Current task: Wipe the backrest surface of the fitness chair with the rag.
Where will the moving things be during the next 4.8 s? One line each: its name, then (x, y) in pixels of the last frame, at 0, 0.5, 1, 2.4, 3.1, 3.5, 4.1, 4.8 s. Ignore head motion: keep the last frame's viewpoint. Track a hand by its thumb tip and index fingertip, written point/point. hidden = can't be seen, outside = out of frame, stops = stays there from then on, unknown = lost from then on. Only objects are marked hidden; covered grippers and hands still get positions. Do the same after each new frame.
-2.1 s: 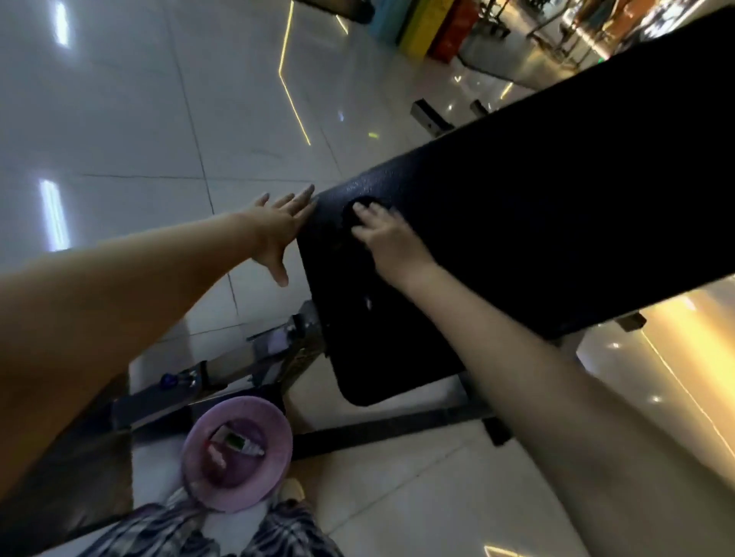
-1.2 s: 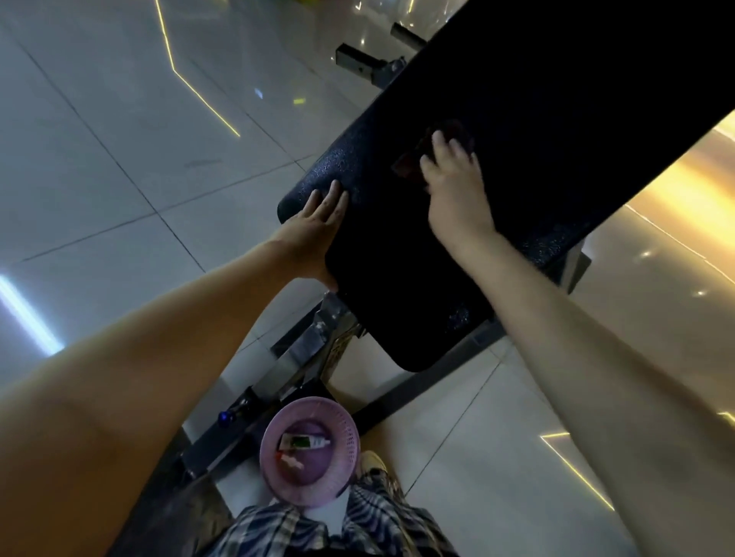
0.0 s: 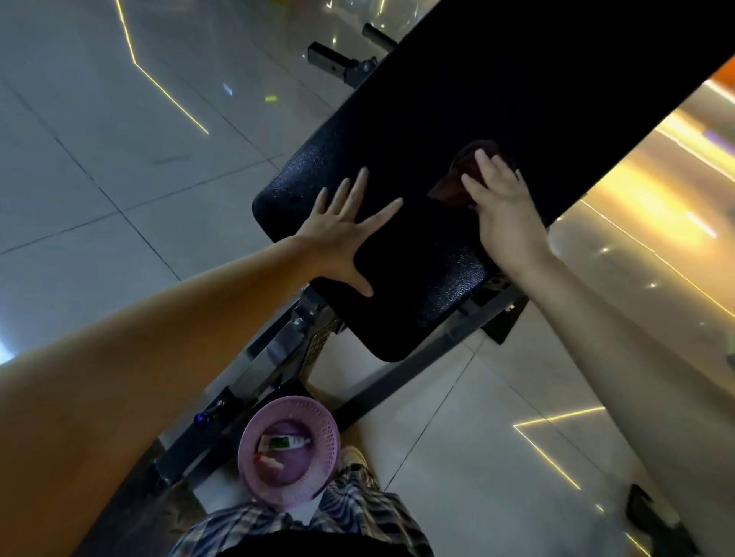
dark maroon rag: (471, 175) (431, 264) (422, 288) (587, 119) (661, 44) (634, 90) outside outside
left hand: (370, 294)/(398, 193) (363, 312)/(407, 201) (377, 316)/(407, 201) (493, 212)/(532, 110) (513, 181)/(556, 69) (540, 166)/(565, 54) (594, 143)/(589, 23) (587, 146)/(554, 27)
right hand: (486, 210)/(466, 182) (449, 309)/(418, 278) (420, 332)/(404, 299) (585, 156)/(586, 127) (674, 69)/(675, 35) (604, 135)/(607, 106) outside outside

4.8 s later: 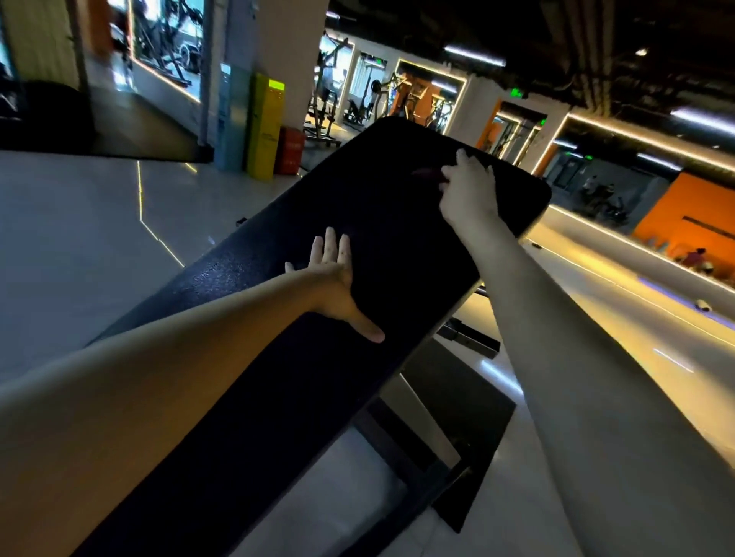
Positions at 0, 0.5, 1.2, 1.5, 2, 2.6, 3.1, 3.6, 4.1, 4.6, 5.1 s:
dark maroon rag: (442, 172) (416, 173) (315, 201) (384, 132) (321, 193) (213, 289) (183, 291) (207, 251) (103, 356) (94, 448) (186, 365)
left hand: (377, 344)/(345, 235) (376, 342)/(313, 244) (373, 341)/(313, 243) (372, 341)/(314, 243) (329, 361)/(296, 260) (253, 412)/(206, 323) (200, 459)/(165, 367) (155, 497)/(119, 403) (50, 530)/(44, 437) (39, 522)/(52, 386) (69, 532)/(98, 389)
right hand: (451, 182)/(453, 162) (433, 184)/(419, 162) (342, 202)/(319, 189) (390, 151)/(377, 135) (347, 199)/(321, 185) (230, 283)/(216, 275) (191, 294)/(190, 286) (206, 272)/(207, 259) (113, 349)/(114, 340) (100, 506)/(107, 502) (216, 400)/(202, 379)

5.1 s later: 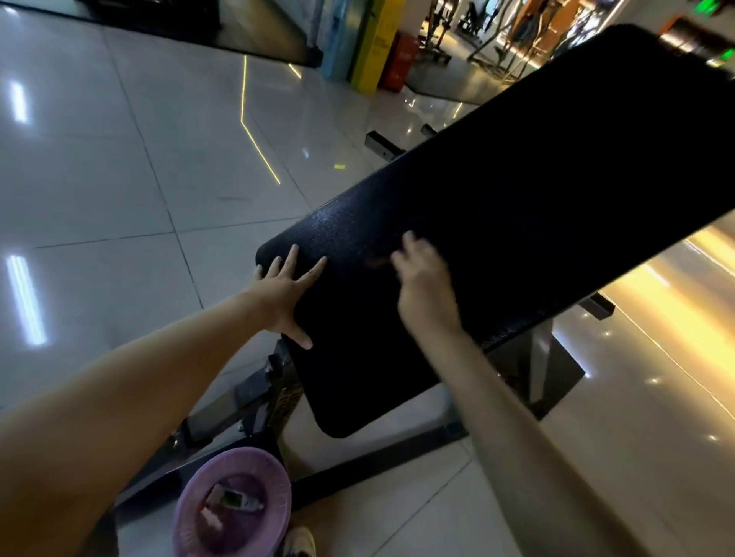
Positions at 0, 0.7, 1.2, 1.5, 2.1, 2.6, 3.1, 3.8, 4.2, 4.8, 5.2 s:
dark maroon rag: (396, 249) (469, 282) (457, 274) (337, 326) (310, 342) (472, 291) (523, 274) (660, 187) (689, 195) outside outside
left hand: (309, 347)/(323, 254) (372, 345)/(436, 260) (323, 340)/(407, 275) (278, 331)/(359, 258) (281, 334)/(353, 255) (357, 331)/(451, 266) (428, 297)/(524, 231) (552, 243)/(628, 155) (628, 230)/(718, 153) outside outside
right hand: (420, 282)/(404, 263) (455, 324)/(445, 290) (482, 305)/(469, 263) (333, 364)/(325, 325) (317, 385)/(302, 354) (469, 335)/(462, 303) (500, 307)/(501, 274) (657, 216)/(671, 186) (679, 222)/(675, 203) outside outside

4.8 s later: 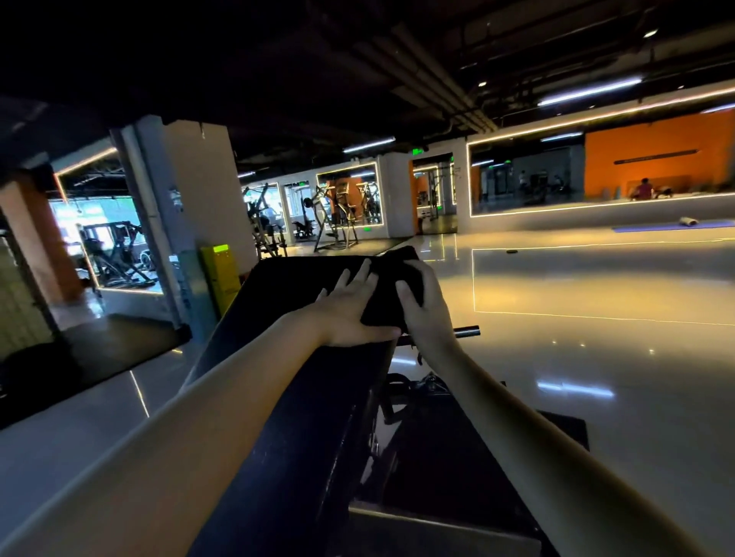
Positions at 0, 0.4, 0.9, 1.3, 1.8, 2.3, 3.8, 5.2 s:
dark maroon rag: (393, 281) (423, 280) (337, 273) (271, 298) (236, 276) (191, 307) (259, 344) (397, 293)
left hand: (398, 332)/(377, 267) (380, 257)/(380, 240) (332, 229)/(323, 237) (244, 246)/(251, 238) (110, 321)/(163, 274) (188, 228)/(204, 250) (216, 312)/(216, 321) (337, 354)/(362, 275)
right hand: (395, 286)/(400, 268) (429, 257)/(419, 255) (338, 235)/(340, 239) (266, 226)/(276, 236) (224, 176)/(238, 200) (266, 187)/(235, 248) (268, 292)/(294, 318) (377, 298)/(400, 299)

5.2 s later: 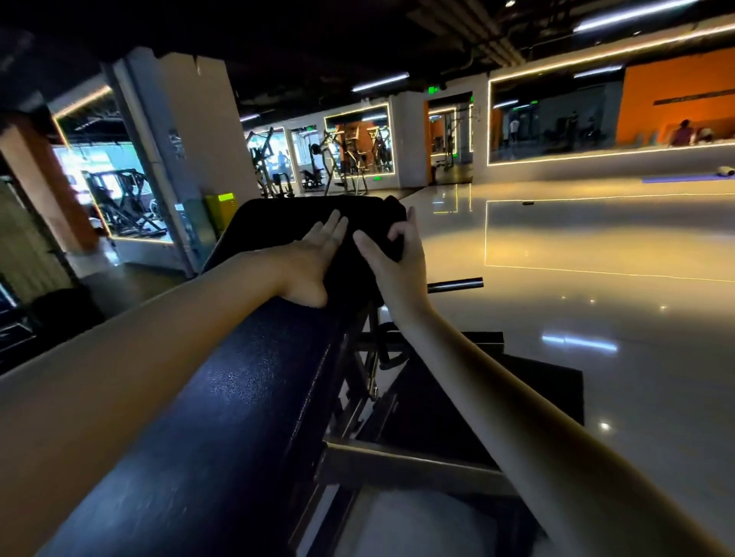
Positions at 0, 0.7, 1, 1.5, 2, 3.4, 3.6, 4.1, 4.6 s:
dark maroon rag: (377, 235) (377, 287) (388, 245) (399, 267) (351, 369) (358, 389) (395, 260) (356, 393) (353, 373)
left hand: (315, 300)/(343, 217) (292, 375)/(345, 238) (298, 386)/(348, 246) (291, 408)/(343, 262) (296, 406)/(349, 258) (318, 329)/(325, 285) stops
right hand: (354, 241)/(380, 243) (366, 282)/(387, 251) (378, 244)/(393, 218) (393, 259)/(411, 232) (337, 362)/(356, 320) (350, 374)/(363, 336) (394, 255)/(405, 227) (347, 380)/(356, 339) (337, 366)/(352, 331)

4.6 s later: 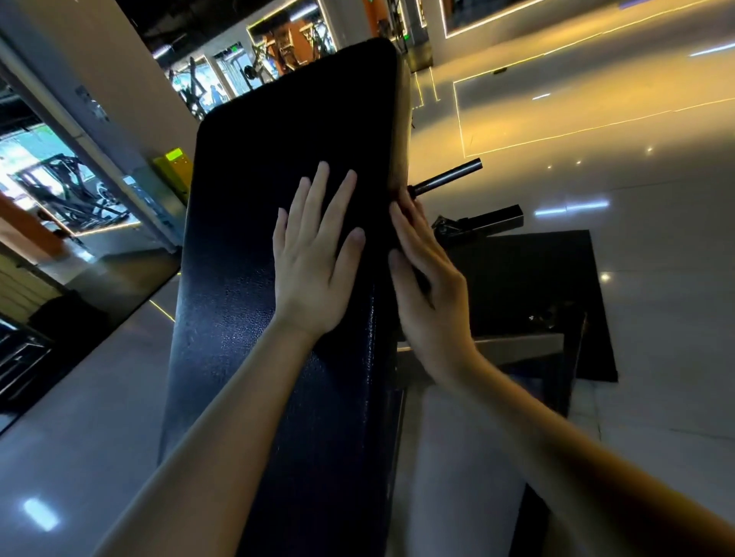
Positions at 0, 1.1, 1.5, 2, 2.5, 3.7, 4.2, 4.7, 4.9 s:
dark maroon rag: (411, 264) (398, 321) (416, 137) (395, 385) (403, 315) (392, 450) (390, 535) (399, 390) outside
left hand: (356, 225)/(346, 172) (353, 224)/(344, 171) (355, 224)/(347, 173) (359, 300)/(342, 242) (343, 328)/(338, 273) (349, 378)/(333, 312) (342, 437)/(329, 371) (334, 498)/(319, 427) (337, 496)/(319, 427)
right hand: (391, 261)/(395, 217) (378, 308)/(387, 259) (397, 135)/(401, 102) (377, 367)/(388, 316) (382, 311)/(392, 267) (372, 441)/(387, 387) (372, 520)/(387, 457) (379, 388)/(396, 343) outside/(376, 514)

